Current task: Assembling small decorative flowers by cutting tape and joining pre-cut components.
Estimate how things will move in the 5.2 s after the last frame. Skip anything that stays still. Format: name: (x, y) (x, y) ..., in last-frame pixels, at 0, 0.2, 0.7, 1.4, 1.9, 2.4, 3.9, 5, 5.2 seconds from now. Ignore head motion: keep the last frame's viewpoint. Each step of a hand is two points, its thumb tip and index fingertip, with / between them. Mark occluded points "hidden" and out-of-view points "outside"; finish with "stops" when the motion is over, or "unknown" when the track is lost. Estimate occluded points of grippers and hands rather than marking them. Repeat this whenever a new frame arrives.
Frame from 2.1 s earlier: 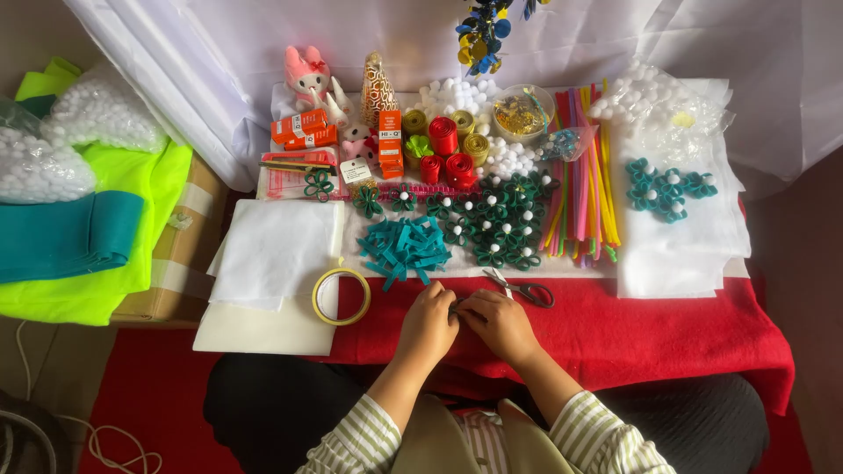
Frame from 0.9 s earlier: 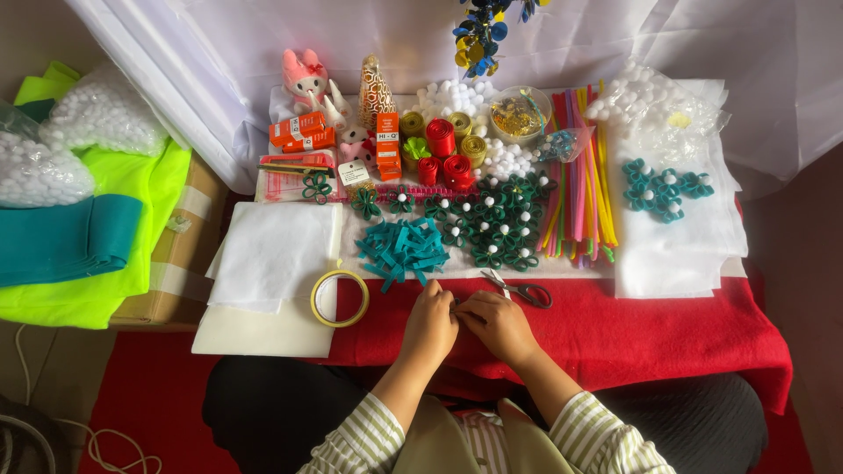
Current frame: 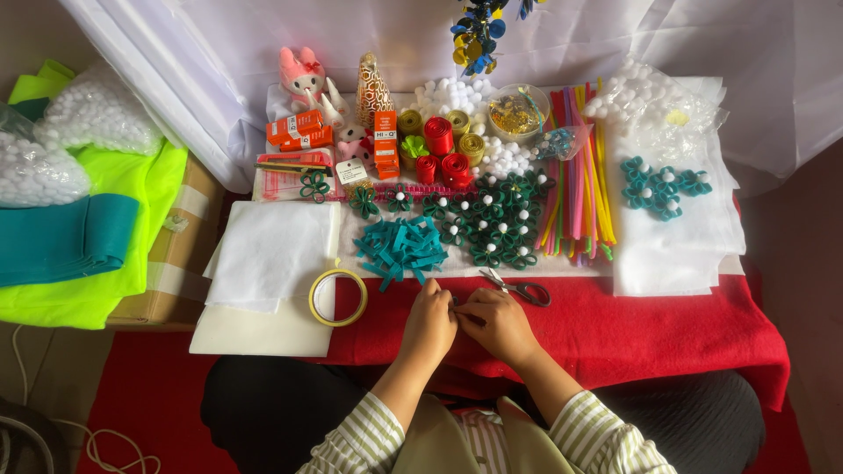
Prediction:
teal ribbon flower: (454, 307) (455, 307) (457, 308) (469, 306) (474, 311) (472, 301) stops
left hand: (444, 314)/(448, 312) (444, 313)/(448, 312) (447, 312)/(451, 312) (456, 304)/(459, 310) (463, 307)/(473, 304) (476, 349)/(475, 311) (480, 325)/(463, 270) (461, 309)/(460, 302) (456, 309)/(456, 305)
right hand: (459, 317)/(461, 312) (459, 318)/(462, 313) (468, 314)/(470, 308) (477, 311)/(478, 308) (484, 312)/(480, 304) (488, 313)/(481, 294) (486, 308)/(482, 287) (488, 303)/(480, 298) (488, 304)/(479, 299)

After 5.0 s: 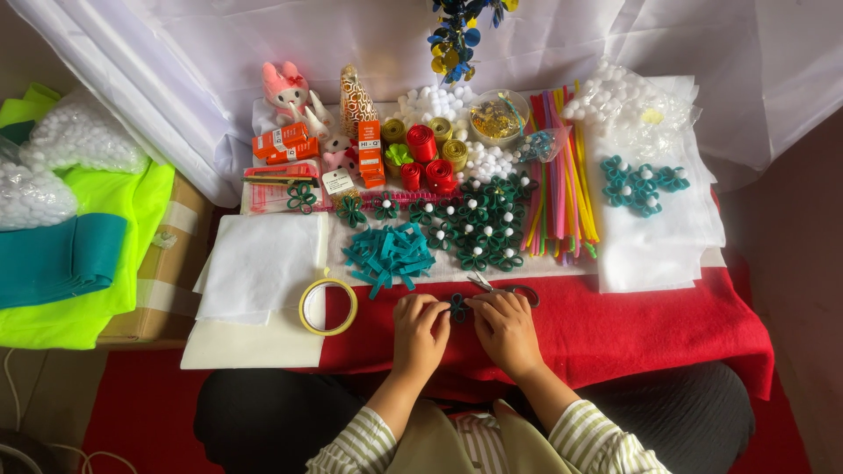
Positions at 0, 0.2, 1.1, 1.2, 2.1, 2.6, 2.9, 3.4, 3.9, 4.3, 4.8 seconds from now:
yellow tape roll: (328, 307) (328, 307) (328, 307) (328, 307) (328, 307) (328, 307) (328, 307) (328, 307) (328, 311) (331, 338) (430, 415)
black-handled scissors: (498, 290) (498, 290) (498, 290) (498, 290) (498, 290) (498, 290) (498, 290) (498, 290) (511, 312) (528, 339) hidden
left hand: (449, 313)/(449, 306) (445, 313)/(445, 309) (444, 302)/(449, 304) (445, 303)/(450, 303) (445, 313)/(446, 311) (437, 306)/(433, 292) (455, 321)/(446, 284) (391, 304)/(368, 270) (351, 329)/(316, 277) (357, 365)/(324, 296) (441, 472)/(447, 377)
right hand: (476, 306)/(467, 301) (475, 307)/(467, 303) (462, 314)/(468, 306) (461, 312)/(467, 305) (460, 314)/(468, 310) (470, 304)/(474, 302) (468, 307)/(470, 302) (485, 302)/(485, 291) (522, 332)/(531, 300) (549, 347)/(547, 337) (501, 359)/(511, 317)

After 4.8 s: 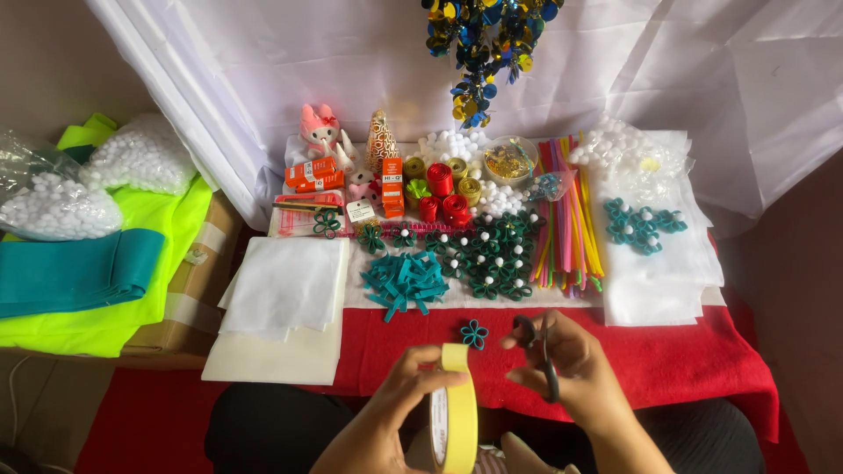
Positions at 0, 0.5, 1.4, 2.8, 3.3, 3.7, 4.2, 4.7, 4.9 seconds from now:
yellow tape roll: (453, 409) (466, 428) (479, 429) (475, 440) (474, 439) (473, 438) (472, 437) (467, 415) (480, 411)
black-handled scissors: (541, 350) (516, 356) (531, 346) (570, 401) (565, 398) (563, 399) (572, 383) (589, 383) (568, 393)
left hand: outside/(465, 384) (448, 448)/(483, 397) (452, 441)/(487, 366) (464, 459)/(490, 368) unknown
right hand: (512, 378)/(522, 338) (485, 372)/(508, 355) (495, 357)/(521, 344) (575, 471)/(613, 418) (574, 466)/(610, 412) (574, 468)/(611, 415) (578, 450)/(612, 406) (567, 451)/(563, 392) (511, 451)/(518, 401)

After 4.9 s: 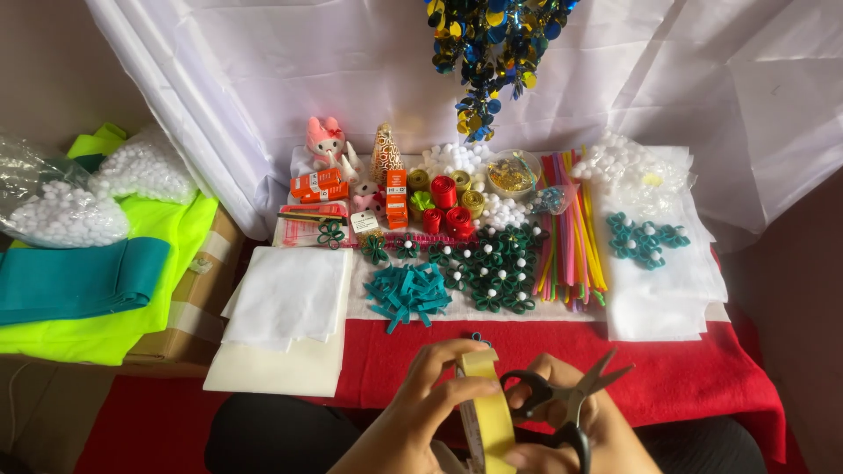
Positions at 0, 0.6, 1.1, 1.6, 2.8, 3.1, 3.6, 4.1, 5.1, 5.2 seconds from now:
yellow tape roll: (485, 416) (474, 422) (476, 438) (473, 445) (482, 452) stops
black-handled scissors: (572, 399) (545, 438) (584, 427) (588, 417) (572, 419) stops
left hand: (488, 457)/(490, 392) (464, 453)/(480, 378) (462, 459)/(486, 385) (464, 460)/(496, 390) (467, 466)/(500, 396) (470, 466)/(504, 402) (468, 468)/(504, 398) (466, 461)/(502, 394) stops
right hand: (515, 456)/(522, 407) (513, 456)/(528, 433) (614, 460)/(622, 450) (612, 468)/(633, 436) outside/(616, 435) outside/(614, 435) outside/(614, 435) outside/(611, 438) (575, 467)/(614, 433) (572, 467)/(614, 432)

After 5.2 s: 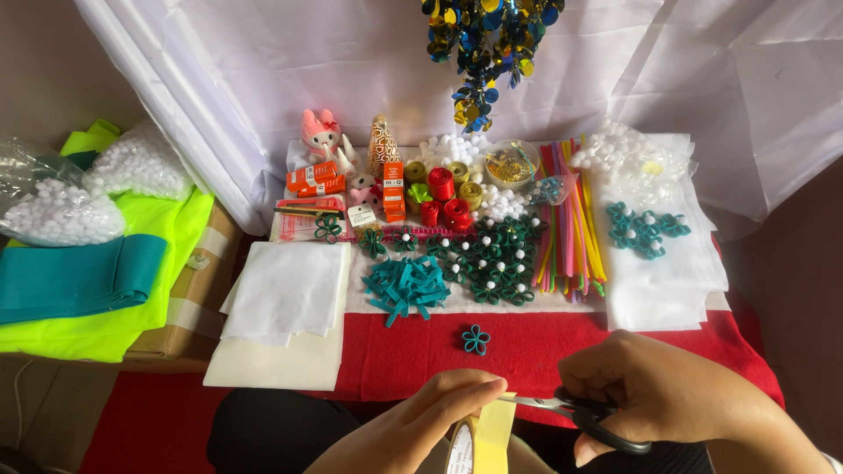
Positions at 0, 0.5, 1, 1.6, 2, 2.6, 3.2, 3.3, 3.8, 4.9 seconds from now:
yellow tape roll: (478, 446) (488, 445) (367, 333) (360, 341) stops
black-handled scissors: (566, 408) (563, 388) (550, 346) (563, 344) (590, 360) (606, 392) (607, 382) (611, 372) (508, 417) (501, 406)
small yellow tape strip: hidden (510, 388) (500, 360) (489, 329) (513, 341) (504, 369) (495, 363) (488, 356) (479, 349) (481, 349)
left hand: (464, 456)/(499, 388) (474, 457)/(496, 387) (383, 350)/(357, 279) (425, 375)/(446, 290) (488, 427)/(479, 309) (484, 376)/(490, 375) (480, 368)/(482, 365) (473, 363)/(476, 359) stops
right hand: (572, 460)/(613, 424) (571, 419)/(589, 398) (550, 380)/(552, 348) (517, 357)/(529, 330) (525, 352)/(544, 339) (522, 373)/(542, 359) (532, 367)/(551, 348) (542, 368)/(551, 339) (486, 440)/(487, 438) (478, 429)/(487, 438)

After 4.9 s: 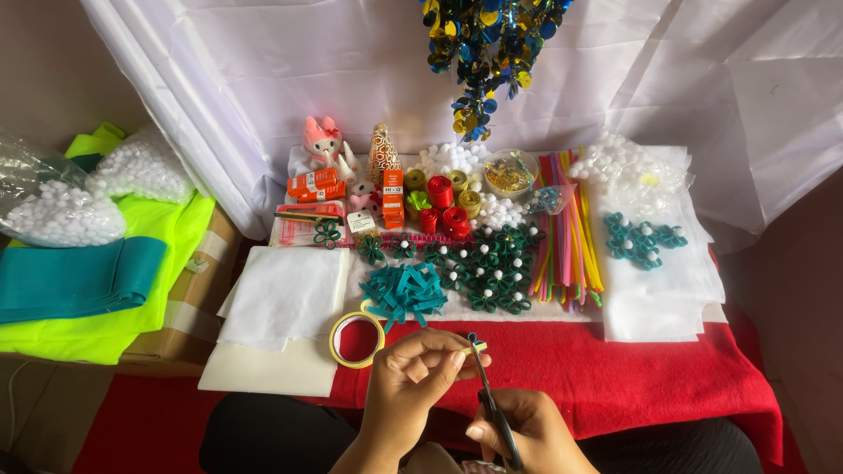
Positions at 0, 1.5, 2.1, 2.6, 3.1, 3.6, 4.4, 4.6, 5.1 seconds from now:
black-handled scissors: (489, 399) (526, 340) (537, 322) (537, 322) (537, 322) (537, 322) hidden hidden hidden
small yellow tape strip: (474, 348) (440, 327) (461, 336) (463, 329) (470, 331) (472, 338) (463, 325) stops
left hand: (462, 361)/(468, 352) (434, 351)/(442, 331) (450, 359)/(462, 341) (456, 350)/(463, 332) (462, 343)/(467, 329) (460, 344)/(470, 335) (461, 335)/(465, 322) stops
right hand: (472, 430)/(481, 439) (526, 364)/(540, 340) (496, 371)/(486, 345) (475, 377)/(468, 334) (474, 381)/(468, 338) (477, 382)/(470, 344) (481, 345)/(472, 333) stops

